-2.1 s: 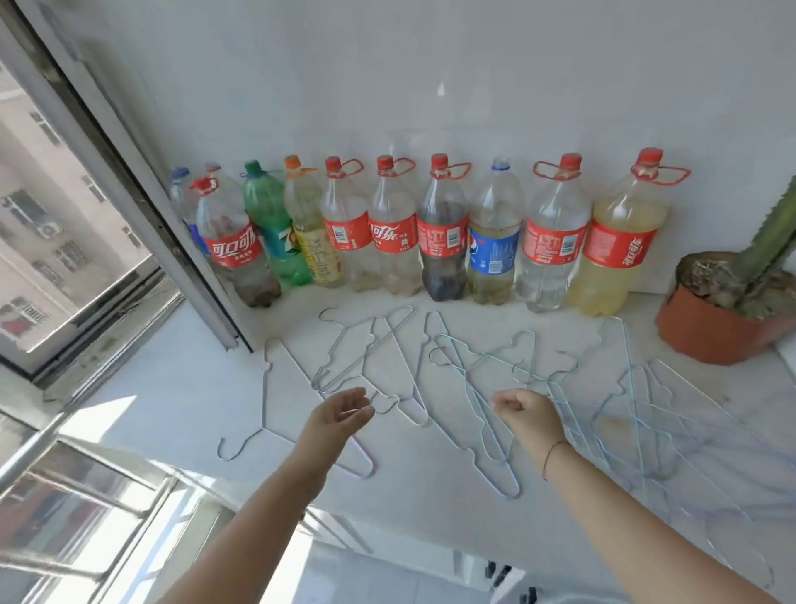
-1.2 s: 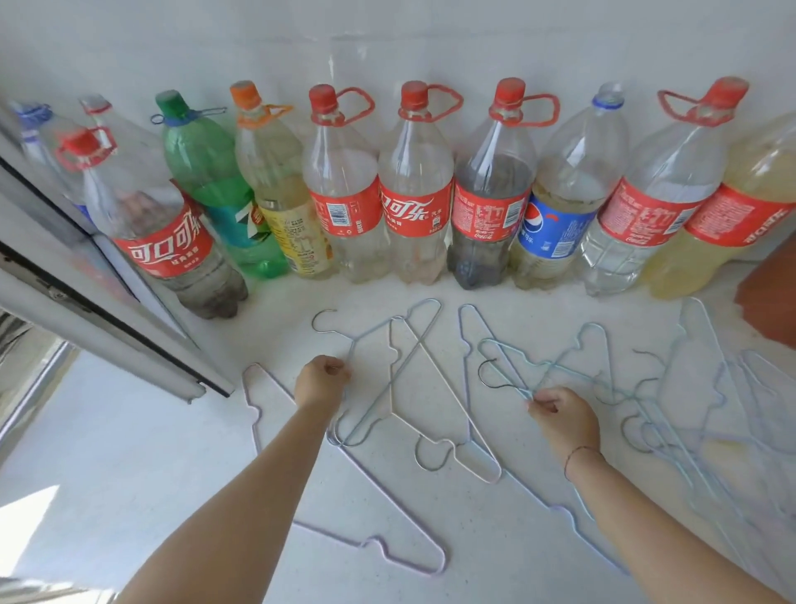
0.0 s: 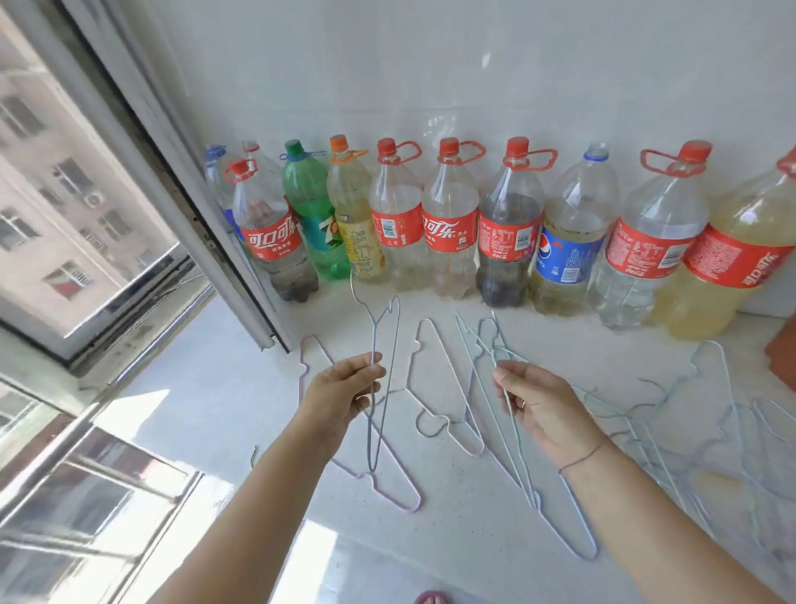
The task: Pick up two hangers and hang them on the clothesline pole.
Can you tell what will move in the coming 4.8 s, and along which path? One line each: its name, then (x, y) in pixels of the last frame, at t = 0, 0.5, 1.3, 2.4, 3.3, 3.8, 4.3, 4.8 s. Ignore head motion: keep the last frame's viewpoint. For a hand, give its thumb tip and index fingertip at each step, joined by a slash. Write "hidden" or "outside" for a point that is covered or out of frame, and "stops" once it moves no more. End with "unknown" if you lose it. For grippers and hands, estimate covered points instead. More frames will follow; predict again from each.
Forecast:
gray-blue wire hanger: (383, 371) outside hidden hidden hidden hidden hidden hidden
pale teal wire hanger: (498, 399) outside hidden hidden hidden hidden hidden hidden
left hand: (380, 371)/(383, 359) outside unknown
right hand: (494, 373)/(493, 367) outside unknown

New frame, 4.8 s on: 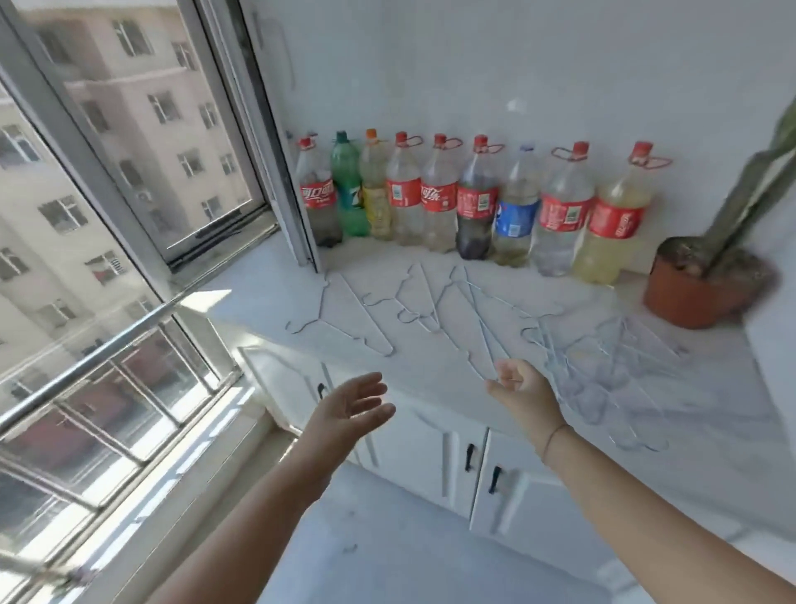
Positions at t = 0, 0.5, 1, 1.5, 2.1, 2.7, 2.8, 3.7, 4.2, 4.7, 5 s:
mint green wire hanger: (578, 361) (578, 361) (578, 361) (578, 361) (575, 348) (554, 328) (566, 320) (455, 310) (359, 371) outside hidden
light blue wire hanger: (622, 380) (622, 380) (622, 380) (655, 362) (668, 348) (656, 352) (650, 347) (515, 302) (432, 330) (128, 511) hidden
left hand: (393, 411)/(385, 375) (479, 327)/(477, 320) (562, 338)/(561, 337) (556, 334)/(556, 335) (561, 322)/(560, 323) (584, 288)/(590, 288) (582, 284)/(587, 285) (464, 261)/(469, 262) (346, 306)/(352, 298) outside unknown
right hand: (484, 382)/(492, 366) (577, 370)/(582, 373) (671, 421)/(664, 406) (678, 400)/(674, 384) (674, 348)/(674, 340) (672, 337)/(670, 329) (665, 335)/(664, 326) (518, 281)/(514, 270) (416, 284)/(407, 273) outside unknown

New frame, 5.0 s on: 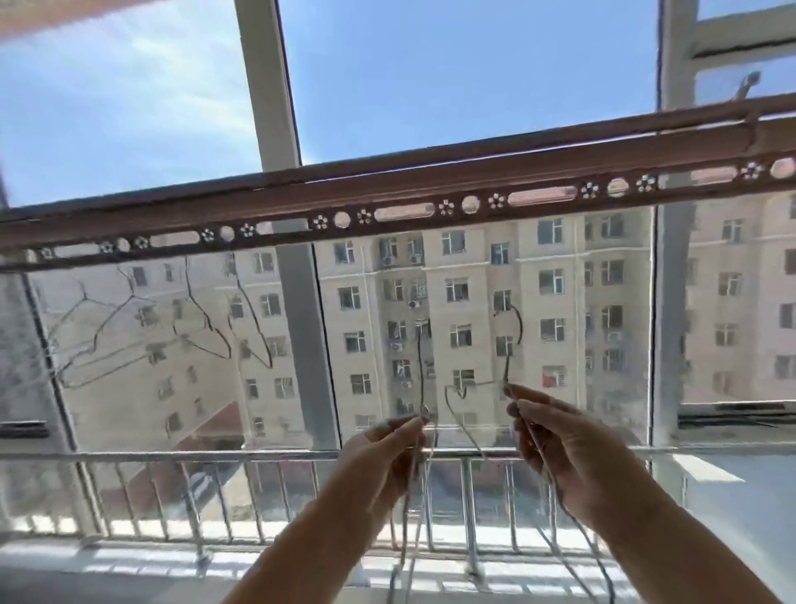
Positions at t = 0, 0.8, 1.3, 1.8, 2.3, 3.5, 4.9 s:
mint green wire hanger: (414, 492) (238, 320) (244, 329) (306, 305) stops
light blue wire hanger: (522, 479) (335, 315) (345, 324) (342, 315) stops
left hand: (426, 434)/(436, 431) (281, 275)/(284, 277) (288, 289)/(293, 291) (270, 331)/(278, 331) (371, 450)/(377, 440) outside outside
right hand: (515, 417)/(498, 398) (336, 276)/(327, 271) (350, 287)/(343, 283) (385, 327)/(378, 326) (461, 433)/(461, 420) outside outside

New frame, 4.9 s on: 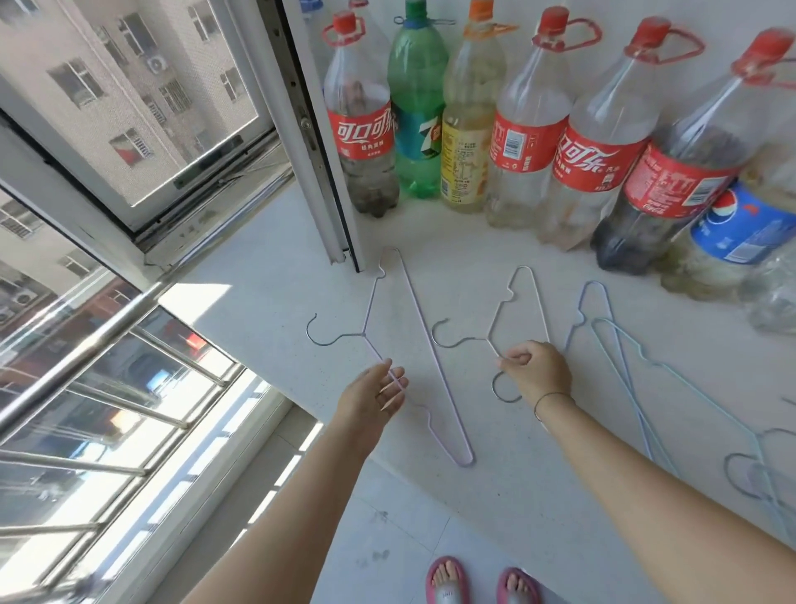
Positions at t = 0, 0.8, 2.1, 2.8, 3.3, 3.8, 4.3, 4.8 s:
lilac wire hanger: (408, 355) (388, 383) hidden hidden hidden hidden hidden hidden
pale pink wire hanger: (522, 334) (547, 340) hidden hidden hidden hidden hidden hidden
right hand: (497, 360)/(504, 356) (535, 323)/(531, 319) unknown

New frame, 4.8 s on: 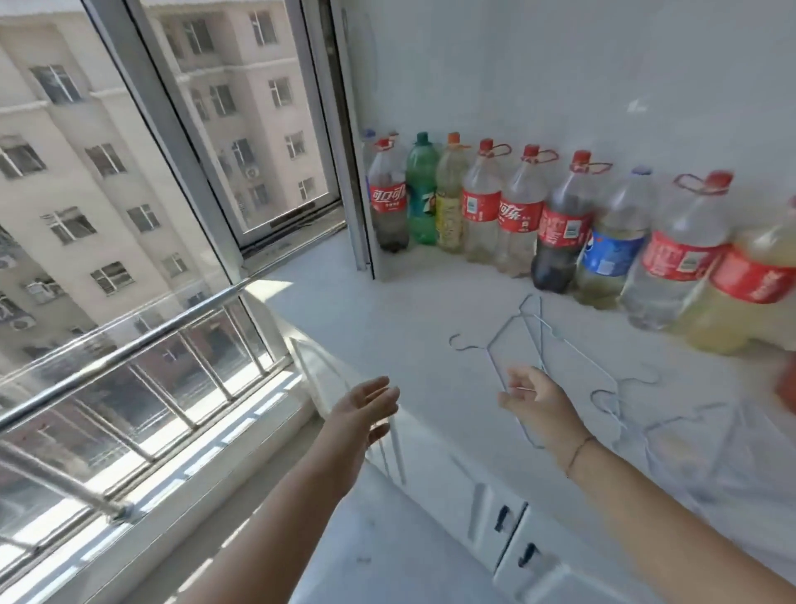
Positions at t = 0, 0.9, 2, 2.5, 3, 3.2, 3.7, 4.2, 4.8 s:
lavender wire hanger: hidden (737, 490) (737, 490) (737, 490) (739, 490) (743, 483) (703, 430) (652, 361) (555, 320)
pink wire hanger: hidden outside outside outside outside outside outside outside (662, 404)
left hand: (398, 394)/(394, 379) (643, 459)/(643, 459) (664, 472)/(669, 476) (714, 510)/(728, 510) (716, 515)/(728, 518) (727, 507)/(736, 510) (735, 408)/(740, 410) (662, 356)/(667, 342) (565, 330)/(569, 288)
right hand: (494, 392)/(502, 369) (758, 543)/(750, 526) outside outside outside outside outside outside (661, 362)/(643, 358)

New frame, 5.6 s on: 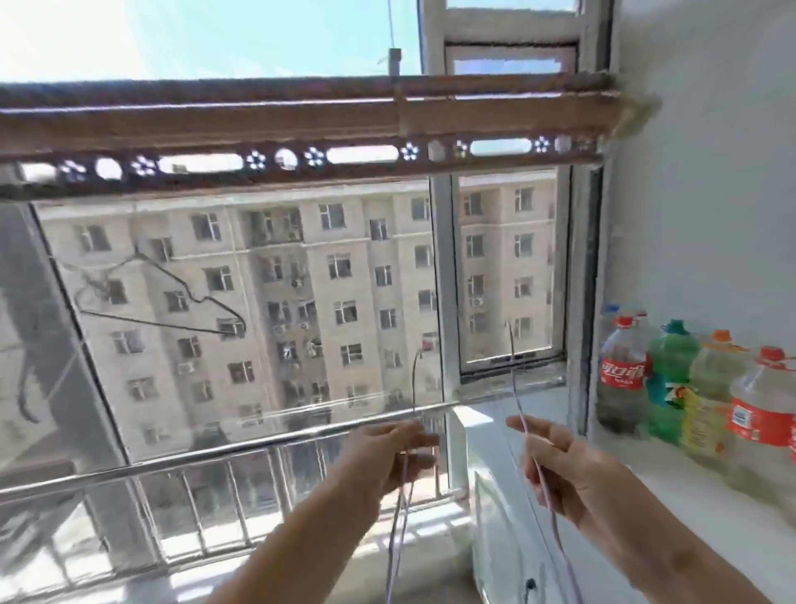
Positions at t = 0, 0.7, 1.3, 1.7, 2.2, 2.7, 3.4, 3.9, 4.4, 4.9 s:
lavender wire hanger: (403, 504) (247, 306) (240, 310) (220, 295) stops
pink wire hanger: (541, 498) (301, 301) (299, 301) (299, 300) (291, 295) stops
periwinkle blue wire hanger: outside outside outside outside outside outside outside outside outside (471, 433)
aqua green wire hanger: outside outside outside outside outside outside outside outside outside (573, 449)
left hand: (420, 425)/(430, 433) (231, 222)/(245, 217) (229, 241)/(243, 241) (208, 278)/(233, 281) (332, 440)/(340, 432) (582, 601)/(586, 594) outside outside (698, 570)/(707, 569) (475, 370)/(481, 369)
right hand: (522, 440)/(502, 422) (297, 249)/(283, 236) (289, 257)/(280, 251) (324, 262)/(308, 270) (434, 460)/(432, 451) outside outside outside outside (561, 391)/(550, 388)

